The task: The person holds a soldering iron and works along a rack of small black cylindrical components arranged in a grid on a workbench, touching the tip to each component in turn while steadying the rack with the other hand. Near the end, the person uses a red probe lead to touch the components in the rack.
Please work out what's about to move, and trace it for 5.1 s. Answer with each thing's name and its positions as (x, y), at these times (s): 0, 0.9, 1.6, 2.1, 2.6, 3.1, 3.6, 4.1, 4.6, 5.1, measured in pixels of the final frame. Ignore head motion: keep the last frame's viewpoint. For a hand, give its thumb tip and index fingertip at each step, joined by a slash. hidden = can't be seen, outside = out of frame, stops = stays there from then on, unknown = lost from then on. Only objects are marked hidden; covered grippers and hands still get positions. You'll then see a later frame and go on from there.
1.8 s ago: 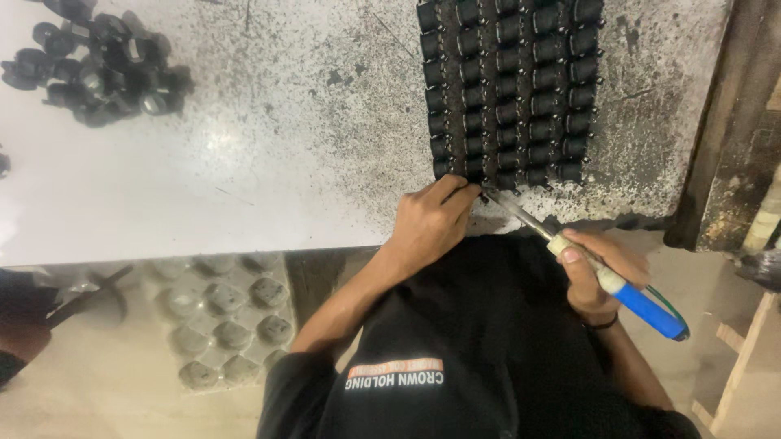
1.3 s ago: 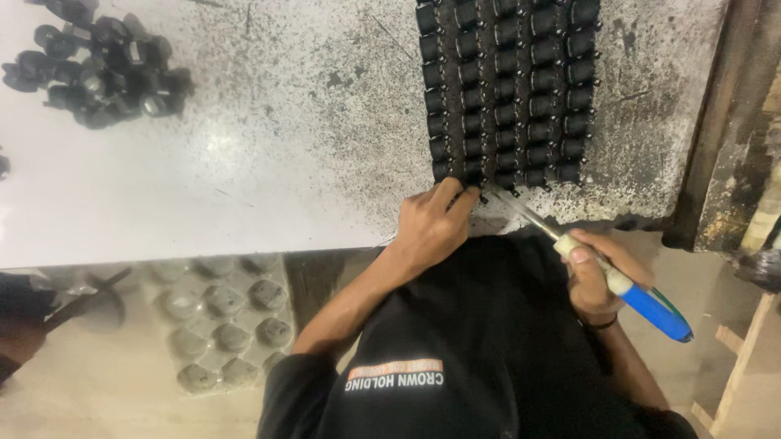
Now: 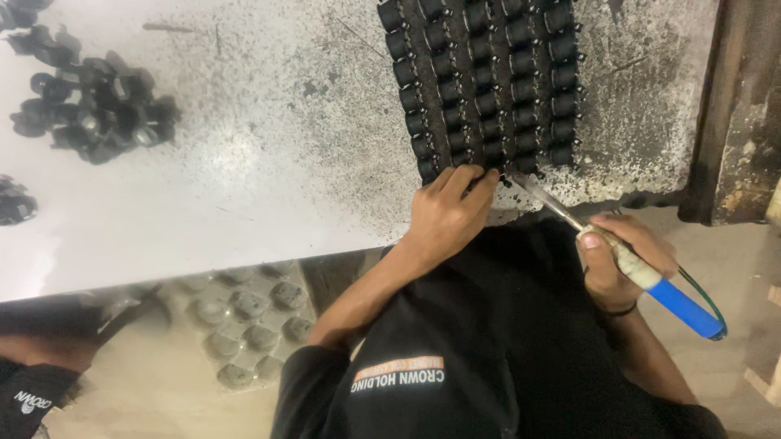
soldering iron with blue and cream handle: (619, 255) (629, 247) (675, 216) (617, 234) (631, 222) (622, 191) (622, 226) (613, 219) (660, 161) (659, 77)
left hand: (484, 193)/(495, 172) (487, 189)/(501, 169) (468, 205)/(485, 186) (482, 170)/(495, 148) (486, 171)/(491, 155) (487, 154)/(501, 126) (488, 165)/(497, 145) (485, 151)/(499, 132) (489, 150)/(483, 133) (472, 101)/(479, 86)
right hand: (592, 232)/(600, 222) (602, 223)/(604, 216) (657, 204)/(657, 188) (583, 213)/(591, 198) (603, 203)/(604, 187) (602, 172)/(595, 163) (602, 205)/(599, 191) (582, 194)/(591, 184) (653, 144)/(657, 123) (658, 74)/(677, 39)

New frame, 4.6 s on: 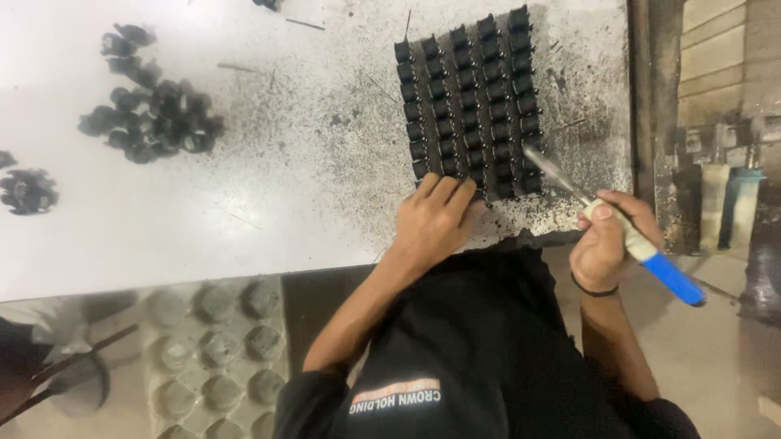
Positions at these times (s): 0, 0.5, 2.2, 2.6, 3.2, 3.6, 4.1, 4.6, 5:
soldering iron with blue and cream handle: (616, 227) (606, 164) hidden (575, 187) (598, 86) (562, 57) (580, 87) stops
left hand: (473, 205)/(468, 189) (460, 170)/(465, 158) unknown
right hand: (608, 211)/(610, 197) (604, 160)/(615, 138) (553, 181)/(565, 176) (567, 185)/(586, 157) (564, 83)/(586, 52) (548, 43)/(542, 31) (561, 74)/(554, 63) stops

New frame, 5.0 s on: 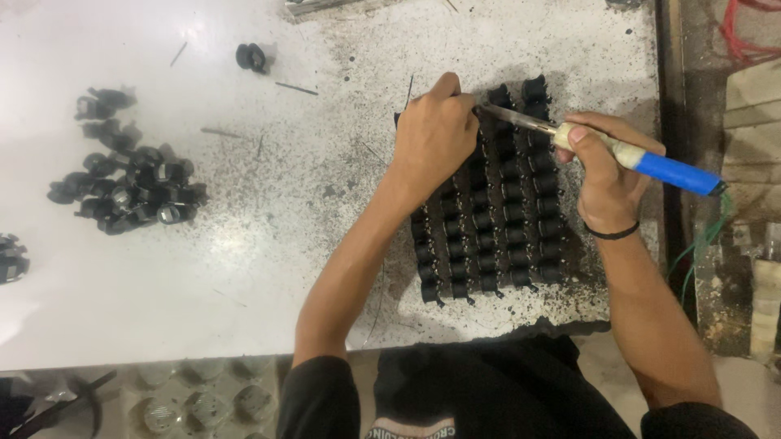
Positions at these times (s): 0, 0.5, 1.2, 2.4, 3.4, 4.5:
soldering iron with blue and cream handle: (599, 145) (601, 144) (601, 147) (603, 170) (599, 176) (618, 196)
left hand: (465, 112)/(472, 107) (462, 106)/(470, 104) (463, 109)/(469, 106) (468, 128)/(473, 122) (467, 127)/(470, 122) (472, 154)/(480, 146)
right hand: (579, 130)/(570, 118) (578, 128)/(570, 115) (583, 130)/(575, 118) (582, 155)/(574, 147) (580, 161)/(572, 153) (599, 184)/(586, 175)

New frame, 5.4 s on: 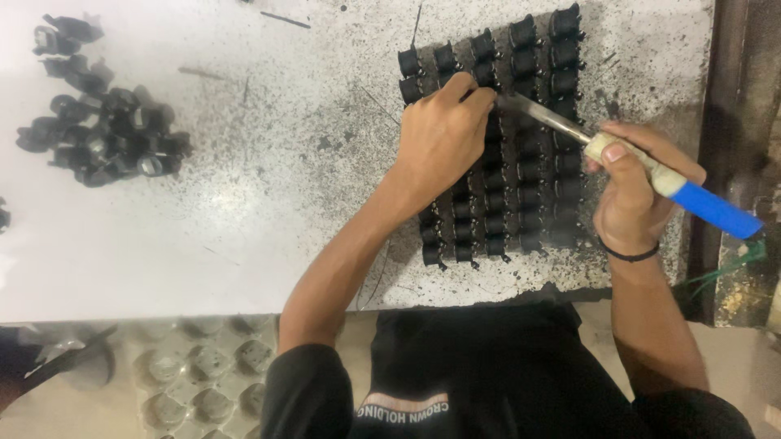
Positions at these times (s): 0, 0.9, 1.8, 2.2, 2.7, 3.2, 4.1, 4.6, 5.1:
soldering iron with blue and cream handle: (635, 165) (623, 195) (637, 202) (634, 200) (658, 212) (624, 228) (629, 225) (661, 223) (640, 237)
left hand: (484, 107)/(488, 99) (478, 132)/(484, 123) (488, 140)/(494, 127) (481, 136)/(492, 124) (477, 135)/(478, 123) (486, 160)/(495, 147) (486, 154)/(493, 146) (486, 149)/(487, 141) (420, 128)/(416, 111)
right hand: (613, 148)/(609, 137) (611, 185)/(615, 168) (623, 192)/(644, 175) (621, 189)/(644, 171) (642, 203)/(651, 184) (614, 216)/(637, 197) (618, 218)/(647, 199) (653, 213)/(668, 192) (639, 231)/(638, 205)

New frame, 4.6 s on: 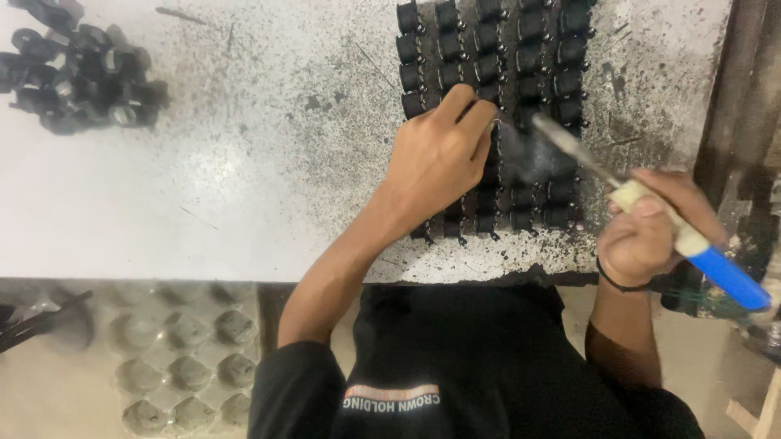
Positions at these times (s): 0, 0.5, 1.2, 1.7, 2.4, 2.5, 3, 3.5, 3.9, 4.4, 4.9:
soldering iron with blue and cream handle: (653, 213) (631, 227) (609, 239) (619, 232) (621, 239) (610, 245) (619, 233) (611, 276) (601, 271) (616, 255) (607, 261)
left hand: (484, 127)/(486, 119) (417, 97)/(414, 77) (473, 163)/(481, 147) (475, 165)/(488, 149) (485, 164)/(494, 146) (484, 163)/(494, 147) (483, 156)/(492, 143) (471, 186)/(485, 165) (475, 186)/(492, 169) (482, 183)/(495, 168) (486, 183)/(497, 167)
right hand: (647, 203)/(663, 183) (631, 220)/(632, 194) (595, 223)/(596, 199) (612, 217)/(644, 207) (613, 230)/(613, 204) (601, 231)/(603, 203) (612, 228)/(623, 208) (604, 261)/(606, 233) (591, 257)/(597, 232) (611, 243)/(611, 225) (607, 251)/(621, 233)

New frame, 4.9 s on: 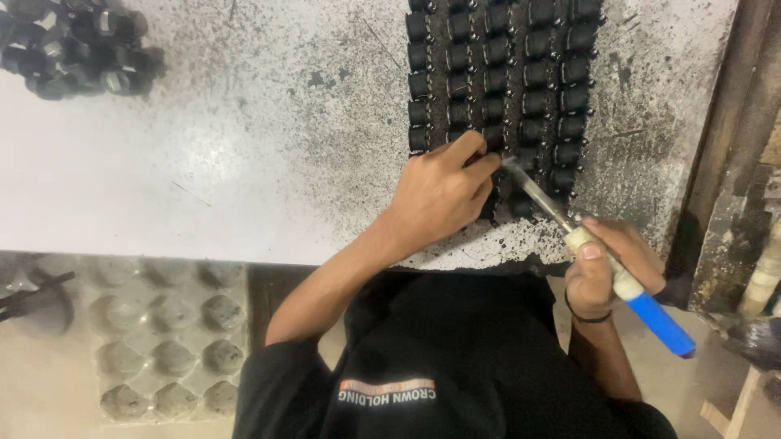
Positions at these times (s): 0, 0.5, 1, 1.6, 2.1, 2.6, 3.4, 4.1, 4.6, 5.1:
soldering iron with blue and cream handle: (599, 257) (601, 258) (633, 254) (610, 315) (619, 316) (621, 313) (617, 316) (635, 318) (616, 296) (645, 283)
left hand: (484, 175)/(496, 160) (483, 169)/(492, 159) (488, 163)/(493, 152) (499, 223)/(516, 204) (507, 224)/(519, 207) (504, 227)/(519, 207) (499, 226)/(516, 209) (501, 218)/(525, 199) (502, 194)/(530, 163) (506, 205)/(520, 187)
right hand: (600, 248)/(614, 230) (594, 250)/(597, 226) (629, 244)/(623, 221) (592, 297)/(601, 279) (608, 296)/(611, 276) (614, 295)/(612, 279) (612, 295)/(624, 282) (627, 304)/(629, 282) (607, 278)/(615, 258) (627, 263)/(618, 253)

